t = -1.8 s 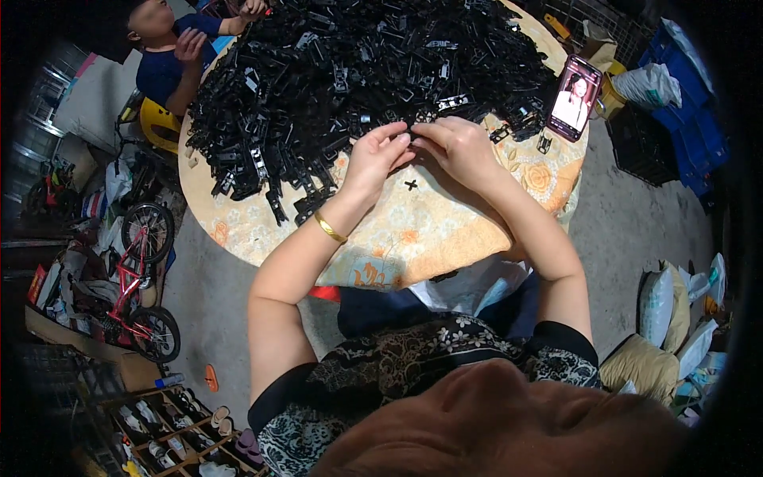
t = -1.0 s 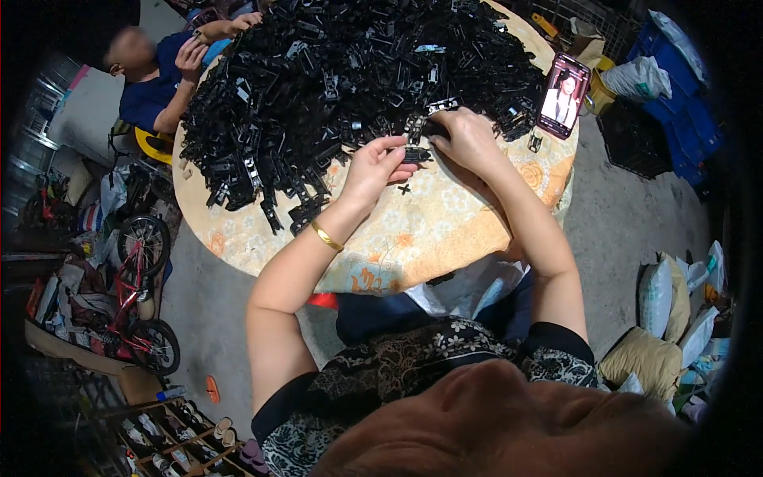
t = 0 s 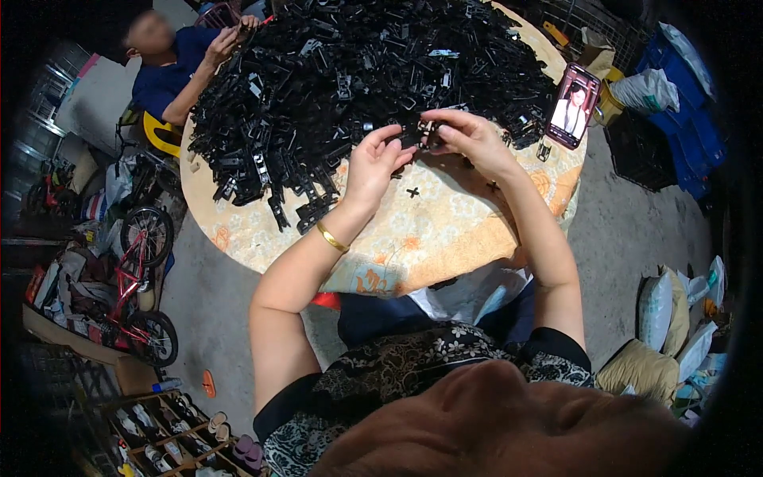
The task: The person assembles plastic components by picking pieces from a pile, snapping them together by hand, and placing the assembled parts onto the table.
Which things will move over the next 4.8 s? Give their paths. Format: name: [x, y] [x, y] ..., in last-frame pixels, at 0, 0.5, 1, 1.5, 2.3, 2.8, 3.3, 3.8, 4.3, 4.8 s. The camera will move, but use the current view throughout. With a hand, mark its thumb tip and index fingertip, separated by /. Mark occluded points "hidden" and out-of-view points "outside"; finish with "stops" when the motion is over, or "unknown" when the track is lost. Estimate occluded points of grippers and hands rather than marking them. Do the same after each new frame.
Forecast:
black plastic toy boat hull: [408, 137] [412, 144] [419, 150] [415, 151] [449, 243] stops
black plastic toy boat hull: hidden hidden hidden hidden [429, 174] [409, 146] [409, 150] [416, 143] [414, 148] [441, 190]
left hand: [397, 139]/[400, 127] [404, 148]/[407, 133] [420, 157]/[419, 132] [416, 156]/[411, 127] [435, 182]/[436, 154] [402, 146]/[407, 138] [408, 153]/[408, 139] [401, 145]/[406, 134] [415, 152]/[411, 131] [440, 193]/[445, 175]
right hand: [438, 129]/[423, 110] [423, 150]/[426, 139] [420, 152]/[424, 141] [422, 158]/[417, 146] [439, 180]/[438, 168] [458, 150]/[461, 147] [444, 120]/[444, 127] [432, 135]/[435, 137] [434, 135]/[446, 134] [464, 120]/[461, 108]

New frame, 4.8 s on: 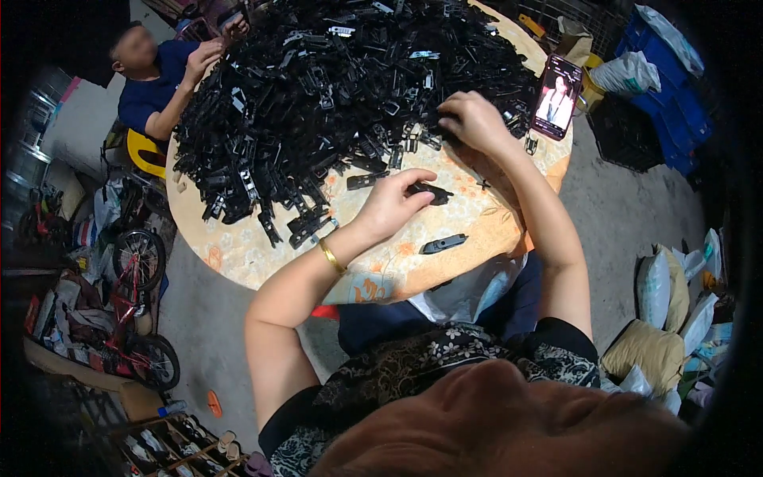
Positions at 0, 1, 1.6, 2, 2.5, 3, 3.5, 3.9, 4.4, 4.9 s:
black plastic toy boat hull: [430, 193] [395, 149] [400, 149] [405, 151] [423, 181] [432, 230] stops
black plastic toy boat hull: [364, 180] [364, 180] [364, 180] [364, 180] [364, 180] [375, 165] [385, 151] [393, 157] stops
left hand: [429, 196]/[433, 178] [383, 146]/[390, 138] [377, 145]/[390, 139] [388, 151]/[385, 136] [424, 179]/[419, 152] [365, 186]/[356, 173] [374, 140]/[381, 140] [378, 143]/[389, 144] [388, 154]/[388, 141] [391, 154]/[391, 139]
right hand: [448, 120]/[444, 109] [418, 112]/[410, 82] [410, 154]/[405, 130] [406, 157]/[399, 132] [430, 118]/[413, 125] [418, 145]/[411, 139] [404, 152]/[404, 136] [402, 166]/[393, 145] [404, 164]/[399, 147] [416, 130]/[414, 116]

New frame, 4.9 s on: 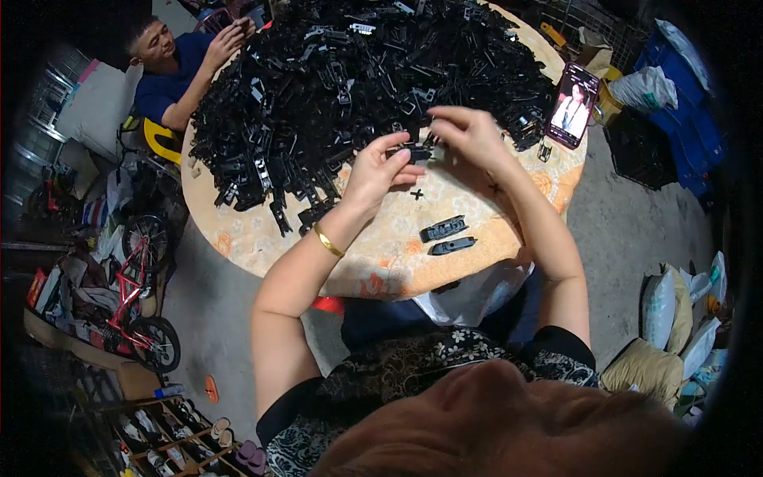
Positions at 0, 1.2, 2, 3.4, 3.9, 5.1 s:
black plastic toy boat hull: [411, 151] [408, 147] [459, 213] [467, 206] stops
black plastic toy boat hull: hidden hidden hidden [384, 140] [403, 139] [385, 121]
left hand: [406, 151]/[407, 136] [398, 144]/[398, 134] [455, 217]/[460, 201] [391, 137]/[391, 126] [392, 138]/[397, 123] [373, 114]/[378, 107]
right hand: [432, 129]/[431, 115] [419, 154]/[413, 135] [457, 106]/[438, 90] [429, 121]/[418, 111] [419, 139]/[418, 132] [402, 88]/[411, 83]

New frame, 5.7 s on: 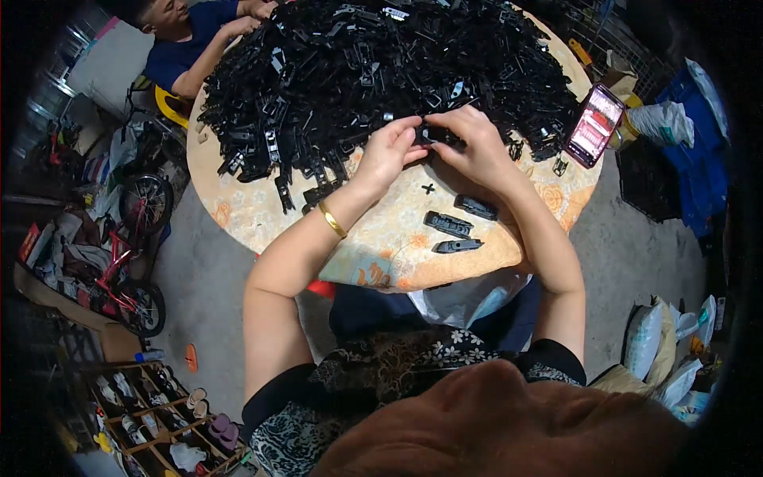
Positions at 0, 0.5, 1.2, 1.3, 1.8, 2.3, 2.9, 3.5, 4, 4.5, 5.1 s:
black plastic toy boat hull: [432, 135] [428, 131] [423, 136] [428, 130] [452, 199] [440, 209] stops
black plastic toy boat hull: hidden hidden hidden hidden hidden hidden [420, 107] [425, 130] [423, 134] [446, 157] [441, 151]
left hand: [410, 129]/[419, 121] [409, 129]/[417, 118] [424, 142]/[415, 119] [426, 141]/[424, 117] [455, 202]/[459, 191] [426, 104]/[435, 92] [415, 115]/[420, 99] [425, 137]/[428, 121] [418, 130]/[425, 120] [435, 149]/[442, 140] [429, 143]/[438, 138]
right hand: [442, 144]/[434, 119] [441, 127]/[446, 132] [438, 133]/[448, 138] [441, 137]/[446, 132] [472, 124]/[466, 117] [440, 160]/[430, 143] [457, 123]/[458, 111] [448, 137]/[447, 125] [440, 144]/[435, 131] [492, 92]/[490, 81] [469, 97]/[466, 77]

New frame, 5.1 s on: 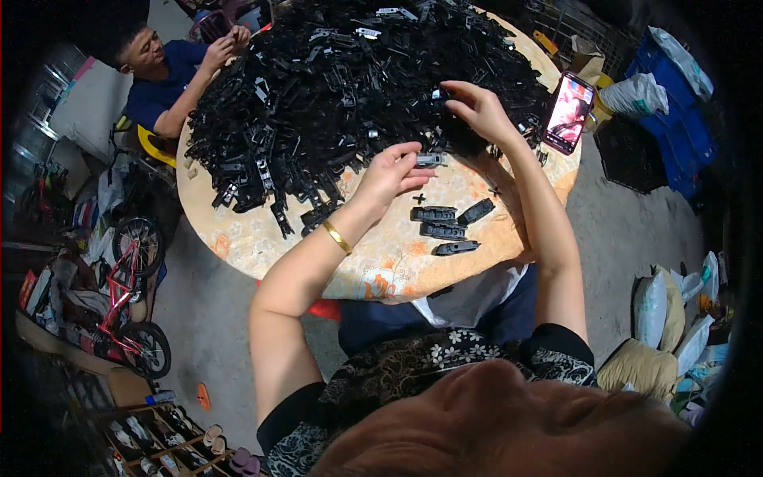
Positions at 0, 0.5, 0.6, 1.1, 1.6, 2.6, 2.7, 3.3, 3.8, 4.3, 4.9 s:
black plastic toy boat hull: [426, 160] [408, 134] [410, 135] [401, 139] [402, 135] [441, 202] stops
black plastic toy boat hull: hidden hidden hidden hidden hidden hidden hidden hidden [401, 128] [387, 130] [417, 142]
left hand: [413, 153]/[421, 147] [390, 136]/[394, 124] [393, 138]/[396, 126] [393, 138]/[388, 123] [401, 140]/[393, 119] [431, 168]/[428, 147] [427, 163]/[424, 138] [423, 159]/[422, 156] [394, 133]/[392, 118] [389, 135]/[376, 109] [411, 144]/[415, 139]
right hand: [446, 104]/[441, 86] [436, 111]/[430, 110] [428, 120]/[426, 114] [417, 135]/[415, 126] [418, 125]/[421, 107] [440, 148]/[438, 135] [441, 147]/[437, 133] [487, 153]/[485, 146] [445, 142]/[443, 130] [438, 139]/[427, 121] [433, 143]/[426, 137]

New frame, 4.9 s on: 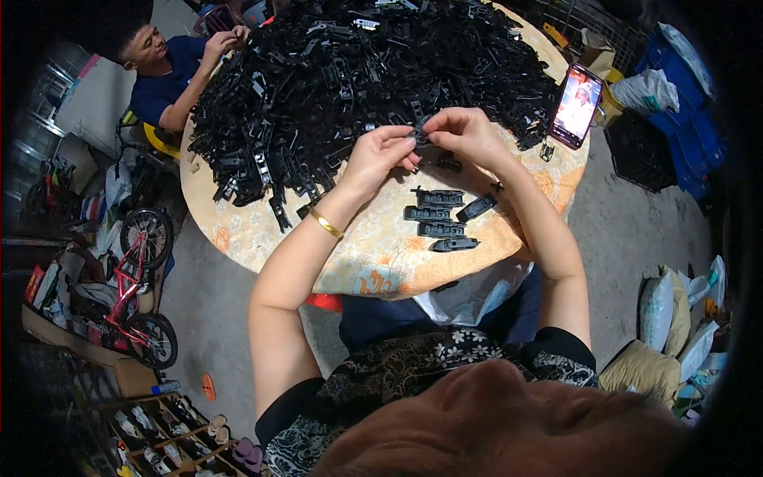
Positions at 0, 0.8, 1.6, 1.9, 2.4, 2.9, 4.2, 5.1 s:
black plastic toy boat hull: [417, 136] [419, 135] [412, 137] [411, 135] [420, 144] [422, 154] [400, 130] [400, 123]
left hand: [410, 138]/[416, 133] [404, 131]/[410, 127] [413, 147]/[408, 122] [412, 141]/[409, 119] [406, 138]/[414, 129] [414, 149]/[420, 141] [384, 127]/[393, 118] [393, 133]/[388, 113]
right hand: [433, 137]/[427, 131] [434, 131]/[431, 120] [427, 131]/[426, 121] [425, 128]/[435, 116] [474, 98]/[475, 91] [413, 124]/[410, 98] [418, 128]/[416, 100] [410, 127]/[413, 131]

